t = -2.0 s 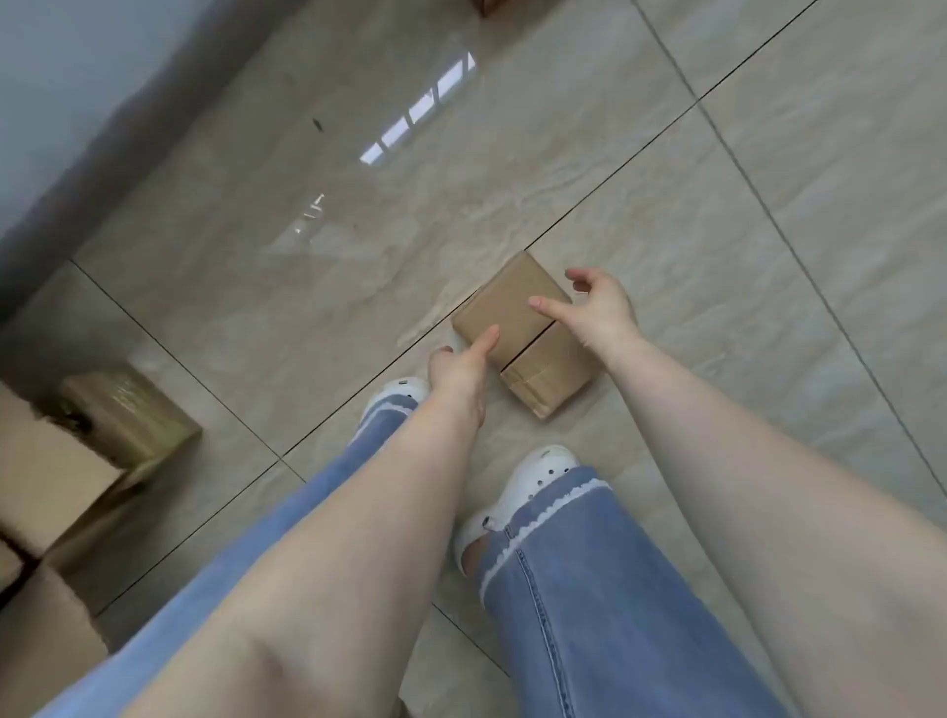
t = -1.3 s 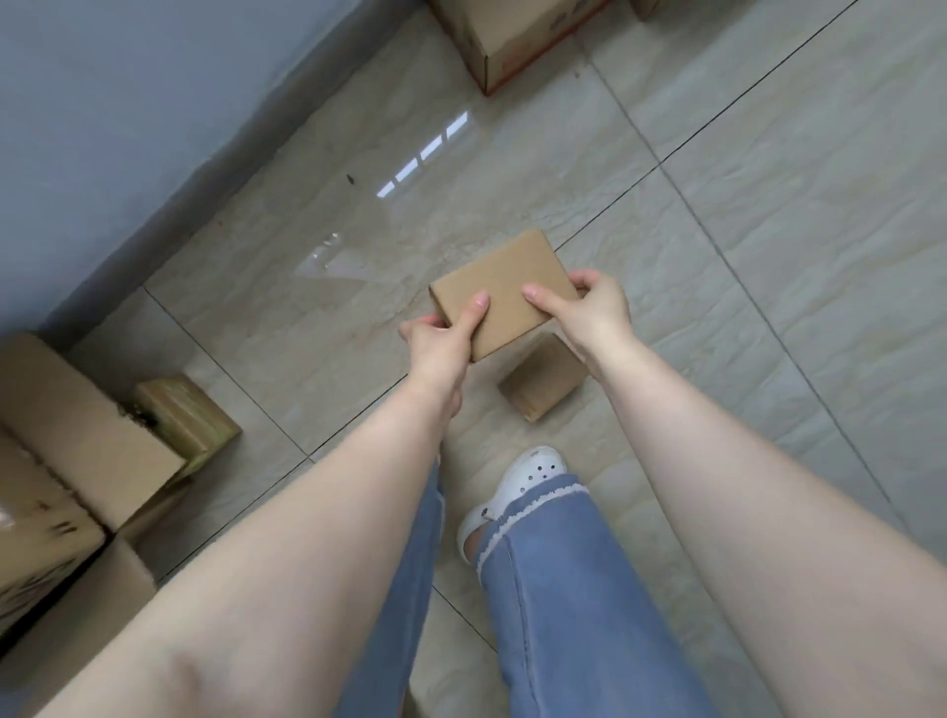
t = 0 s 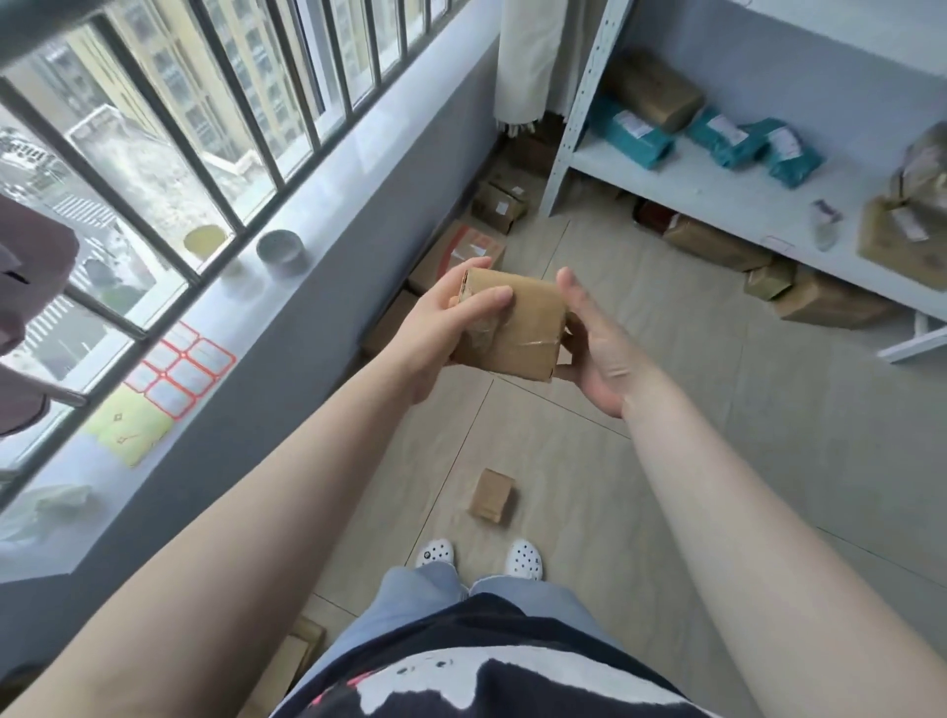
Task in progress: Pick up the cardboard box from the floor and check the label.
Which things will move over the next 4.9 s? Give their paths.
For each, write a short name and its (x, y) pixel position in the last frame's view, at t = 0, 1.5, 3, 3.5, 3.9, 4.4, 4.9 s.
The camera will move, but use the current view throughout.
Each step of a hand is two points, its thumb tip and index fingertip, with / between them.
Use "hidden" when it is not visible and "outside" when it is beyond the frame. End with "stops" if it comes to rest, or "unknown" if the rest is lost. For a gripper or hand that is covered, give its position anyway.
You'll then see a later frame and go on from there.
small cardboard box with EMS shipping label: (511, 324) (525, 301) (594, 246) (657, 289) (776, 324) (942, 316) outside
left hand: (514, 290)/(501, 261) (552, 276)/(541, 234) (586, 258)/(573, 232) (652, 301)/(641, 262) (778, 338)/(752, 294) outside/(918, 293) outside/(937, 159)
right hand: (547, 274)/(541, 284) (555, 265)/(566, 235) (613, 260)/(605, 260) (663, 306)/(657, 298) (790, 340)/(780, 333) outside outside

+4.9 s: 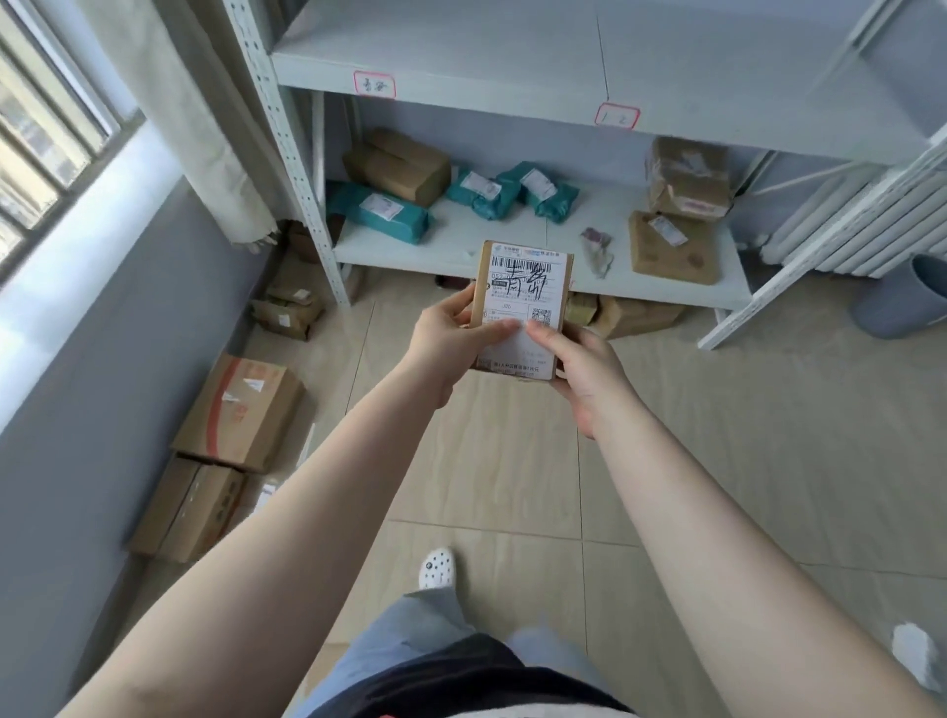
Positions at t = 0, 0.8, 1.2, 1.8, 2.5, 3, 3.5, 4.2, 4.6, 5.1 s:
small cardboard box with EMS shipping label: (521, 309) (506, 75) outside outside outside outside outside outside outside outside
left hand: (515, 326)/(498, 291) (506, 73)/(492, 56) outside outside outside outside outside outside outside outside
right hand: (526, 324)/(526, 314) (514, 65)/(512, 69) outside outside outside outside outside outside outside outside

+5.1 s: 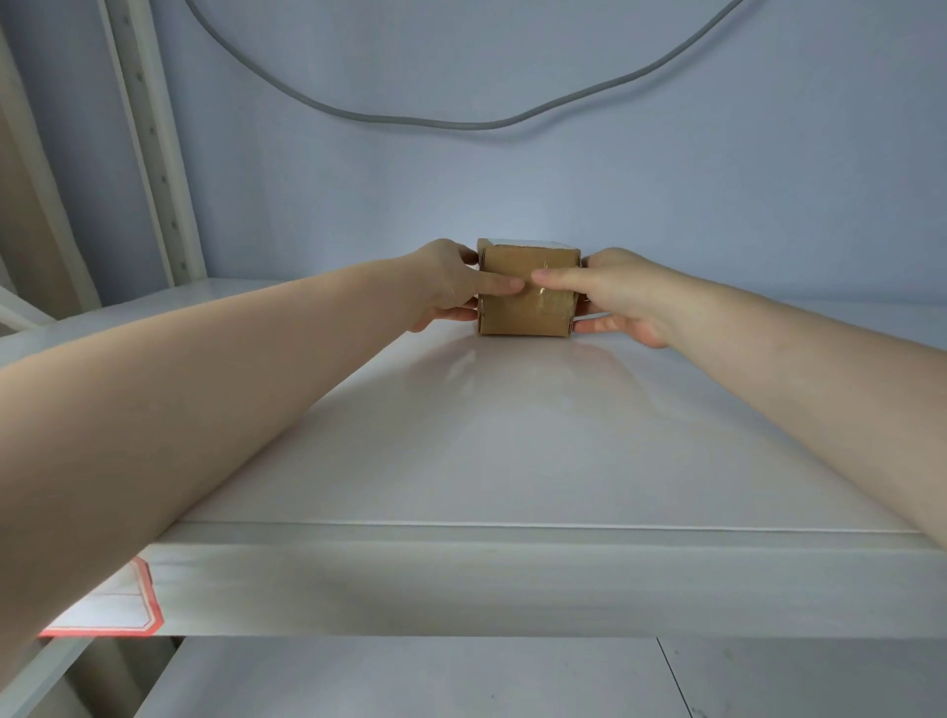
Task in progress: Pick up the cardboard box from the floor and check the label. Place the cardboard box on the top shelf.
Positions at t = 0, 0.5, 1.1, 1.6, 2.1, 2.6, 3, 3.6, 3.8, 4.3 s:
left hand: (523, 286)/(486, 266) (522, 288)/(491, 269) (532, 288)/(485, 279) (529, 281)/(478, 272) (491, 265)/(470, 256) outside unknown
right hand: (529, 280)/(538, 284) (525, 281)/(548, 290) (532, 282)/(550, 292) (531, 282)/(549, 294) (552, 233)/(556, 240) unknown

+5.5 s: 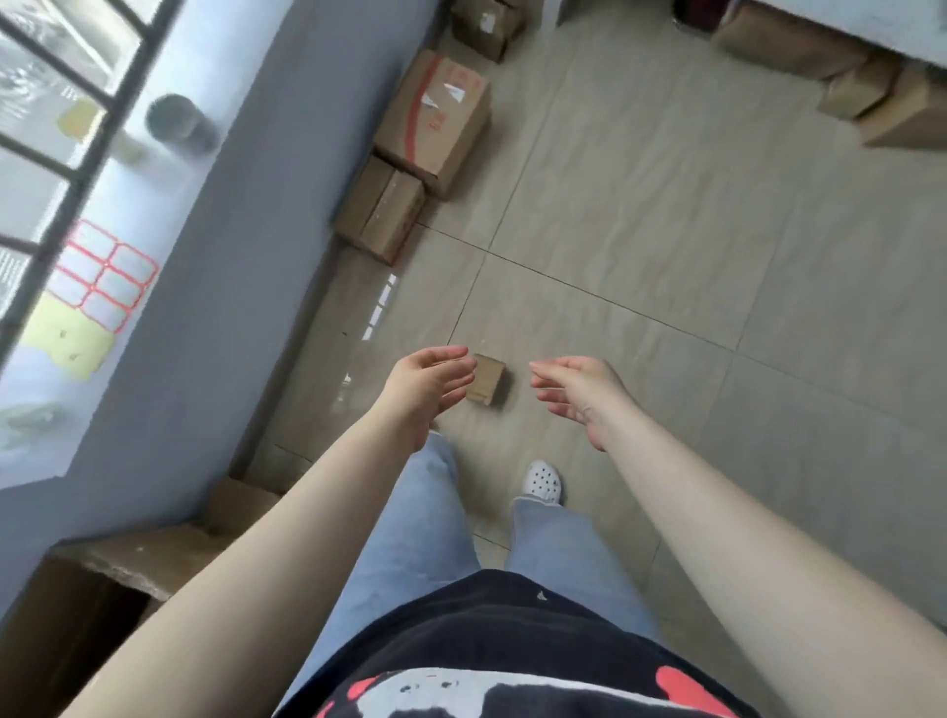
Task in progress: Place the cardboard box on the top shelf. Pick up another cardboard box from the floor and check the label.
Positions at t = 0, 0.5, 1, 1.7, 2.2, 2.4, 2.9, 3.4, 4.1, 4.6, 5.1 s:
small taped cardboard box with scribbled numbers on label: (485, 380) (485, 380) (485, 380) (475, 345) (451, 212) (432, 187) (445, 167) (457, 161) (398, 3) (399, 11) (423, 11)
left hand: (473, 362)/(470, 352) (458, 345)/(453, 340) (472, 379)/(457, 375) (470, 345)/(449, 347) (437, 269)/(417, 125) (417, 217)/(391, 68) (427, 113)/(446, 184) (439, 86)/(457, 87) outside (419, 99)/outside (388, 72)/outside
right hand: (528, 362)/(534, 368) (500, 360)/(508, 370) (484, 385)/(503, 391) (468, 347)/(478, 359) (461, 193)/(449, 227) (454, 146)/(443, 195) (406, 225)/outside (446, 17)/outside outside outside (424, 50)/(458, 13)

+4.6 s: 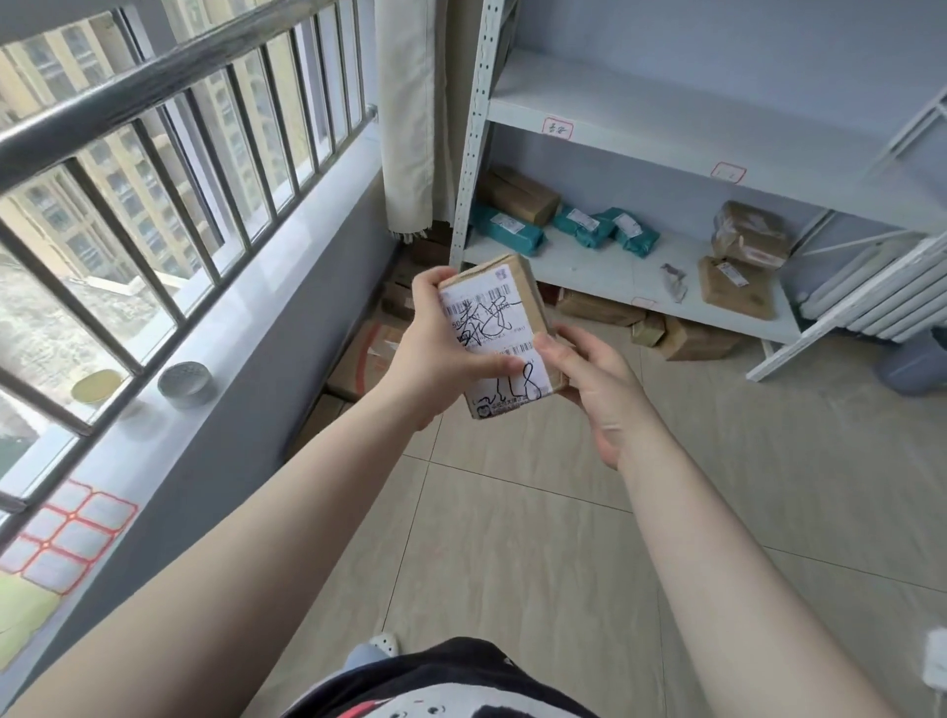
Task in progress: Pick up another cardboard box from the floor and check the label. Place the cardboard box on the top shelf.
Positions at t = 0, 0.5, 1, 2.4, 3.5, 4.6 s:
small taped cardboard box with scribbled numbers on label: (499, 336) (501, 334) (515, 368) (645, 251) (658, 118) (656, 79)
left hand: (523, 368)/(454, 276) (499, 358)/(482, 310) (517, 383)/(498, 339) (647, 256)/(623, 242) (658, 118)/(642, 112) (660, 72)/(642, 74)
right hand: (534, 335)/(539, 320) (516, 350)/(515, 334) (523, 386)/(525, 370) (657, 252)/(650, 253) (665, 116)/(662, 118) (664, 71)/(659, 79)

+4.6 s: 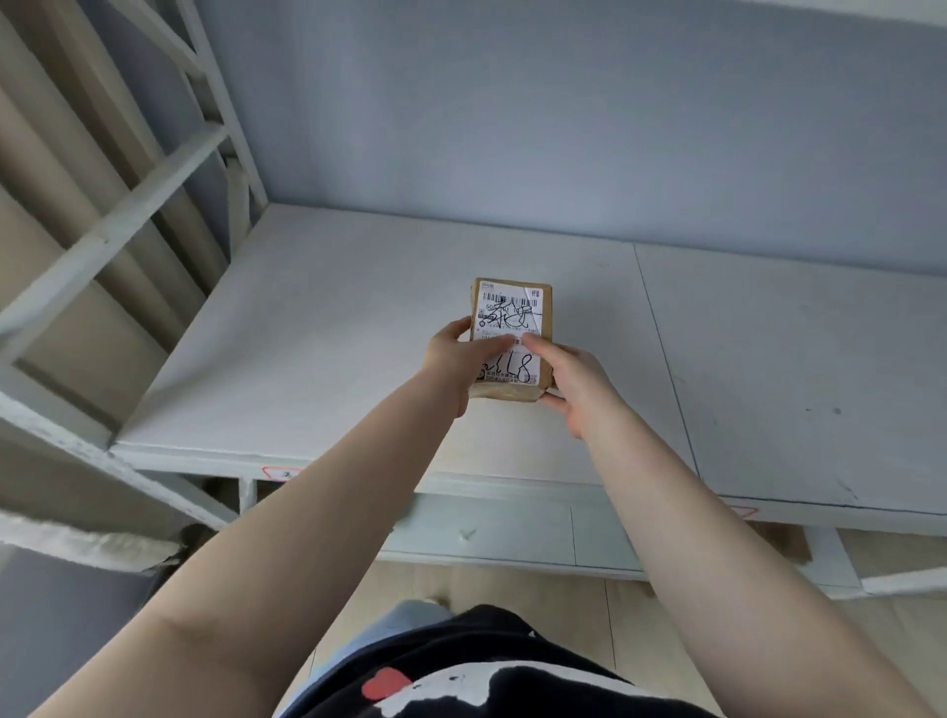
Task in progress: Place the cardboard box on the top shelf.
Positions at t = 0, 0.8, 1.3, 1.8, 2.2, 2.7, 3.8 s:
small taped cardboard box with scribbled numbers on label: (511, 339) (510, 319) (515, 313) (529, 266) stops
left hand: (512, 336)/(482, 317) (516, 307)/(486, 315) (510, 352)/(484, 306) (522, 292)/(509, 263) (516, 301)/(510, 283) (518, 298)/(511, 272) (518, 299)/(510, 269)
right hand: (522, 335)/(519, 338) (521, 308)/(519, 322) (519, 354)/(534, 320) (532, 299)/(541, 279) (530, 305)/(538, 288) stops

